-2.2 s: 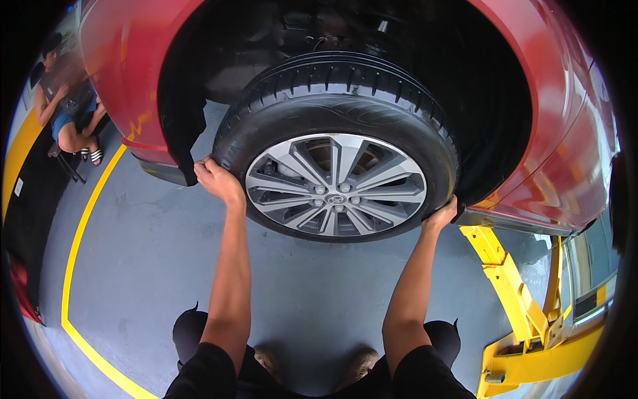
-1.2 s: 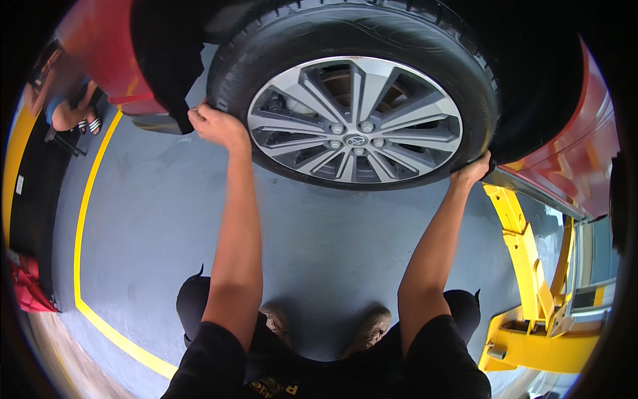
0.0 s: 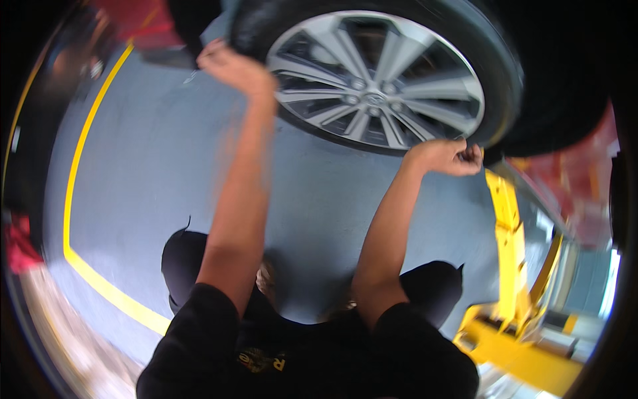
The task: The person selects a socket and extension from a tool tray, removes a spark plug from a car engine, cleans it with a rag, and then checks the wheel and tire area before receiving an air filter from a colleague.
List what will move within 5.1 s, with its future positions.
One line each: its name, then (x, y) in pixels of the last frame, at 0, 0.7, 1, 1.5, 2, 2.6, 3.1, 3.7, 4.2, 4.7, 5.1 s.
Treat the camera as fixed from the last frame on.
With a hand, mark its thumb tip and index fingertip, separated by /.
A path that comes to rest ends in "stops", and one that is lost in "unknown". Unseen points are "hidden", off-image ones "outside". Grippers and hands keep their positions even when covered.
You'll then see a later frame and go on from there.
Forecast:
left hand: (234, 41)/(236, 40) (111, 320)/(118, 307) unknown
right hand: (468, 147)/(475, 150) outside/(148, 396) unknown

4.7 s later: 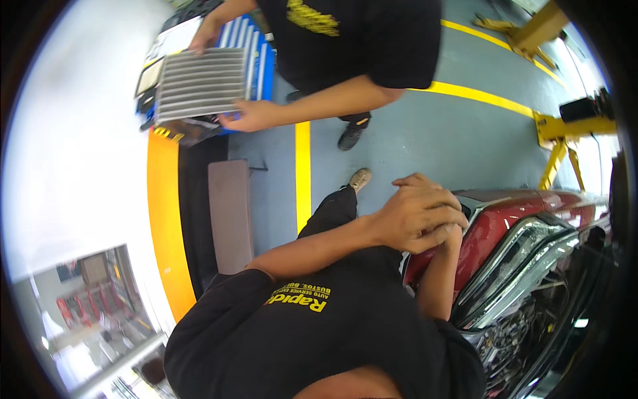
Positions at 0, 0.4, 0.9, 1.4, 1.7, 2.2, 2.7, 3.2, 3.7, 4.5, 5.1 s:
car wheel with black tire and silver alloy rim: hidden (502, 189) (502, 189) (502, 189) (502, 189) (502, 189) (502, 189) (505, 193) (507, 188) (513, 181) (519, 181)
left hand: (448, 226)/(462, 223) (484, 92)/(493, 93) (543, 83)/(546, 88) (557, 101)/(554, 103) (496, 79)/(493, 73) (526, 67)/(523, 64) (533, 180)/(529, 184) (533, 195)/(532, 201) (532, 198)/(531, 204) (533, 196)/(531, 204) (522, 183)/(526, 186)
right hand: (403, 192)/(403, 177) (467, 124)/(464, 120) (532, 113)/(529, 115) (542, 140)/(538, 143) (500, 121)/(491, 124) (508, 83)/(502, 83) (465, 186)/(462, 187) (460, 202)/(459, 210) (459, 202)/(460, 210) (457, 202)/(458, 209) (499, 182)/(496, 183)

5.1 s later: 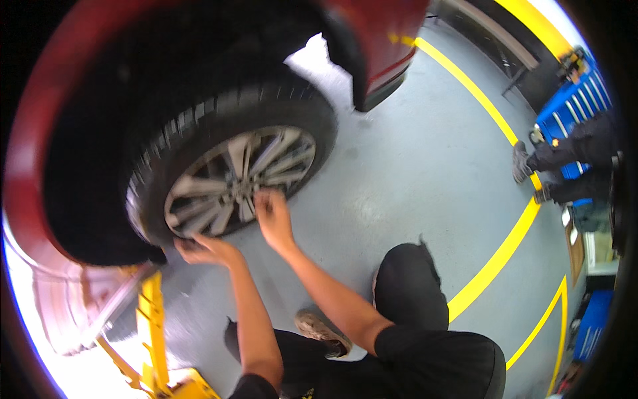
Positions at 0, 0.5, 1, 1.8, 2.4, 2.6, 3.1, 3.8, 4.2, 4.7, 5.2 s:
left hand: (197, 233)/(183, 237) (477, 282)/(514, 240) unknown
right hand: (265, 196)/(268, 196) (472, 254)/(458, 253) unknown

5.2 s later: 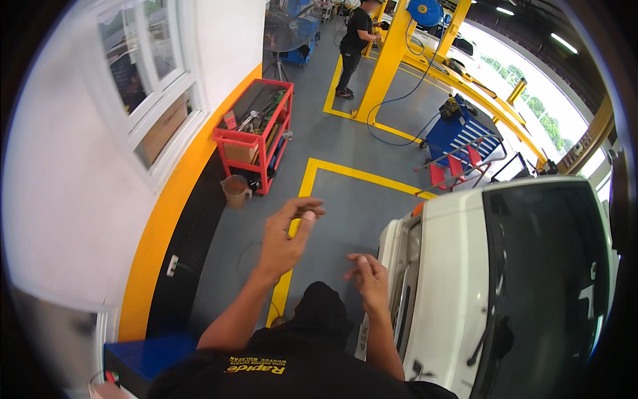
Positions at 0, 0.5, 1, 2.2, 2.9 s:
left hand: (309, 216)/(316, 205) (377, 104)/(381, 95) (324, 47)/(322, 49) (331, 31)/(330, 32) (319, 18)/(317, 20)
right hand: (361, 257)/(349, 258) (364, 97)/(346, 98) (348, 45)/(341, 50) (328, 33)/(326, 35) (328, 23)/(327, 25)

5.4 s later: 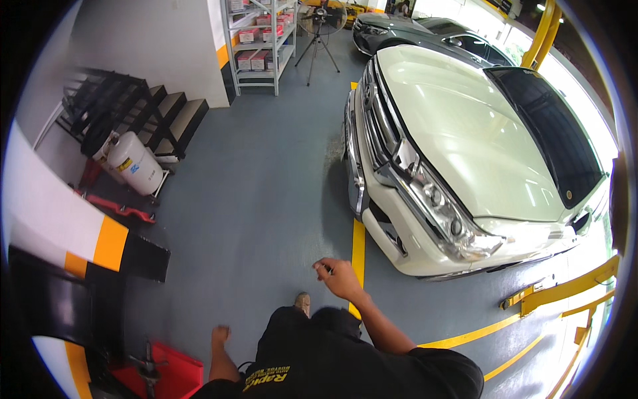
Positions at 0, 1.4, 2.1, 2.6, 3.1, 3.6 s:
left hand: (230, 327)/(228, 330) (304, 74)/(302, 77) (341, 38)/(340, 40) (373, 12)/(375, 13) (363, 6)/(363, 6) (346, 2)/(345, 3)
right hand: (317, 267)/(317, 267) (349, 54)/(351, 58) (365, 32)/(366, 34) (388, 27)/(387, 29) (369, 15)/(369, 16) (357, 11)/(356, 13)

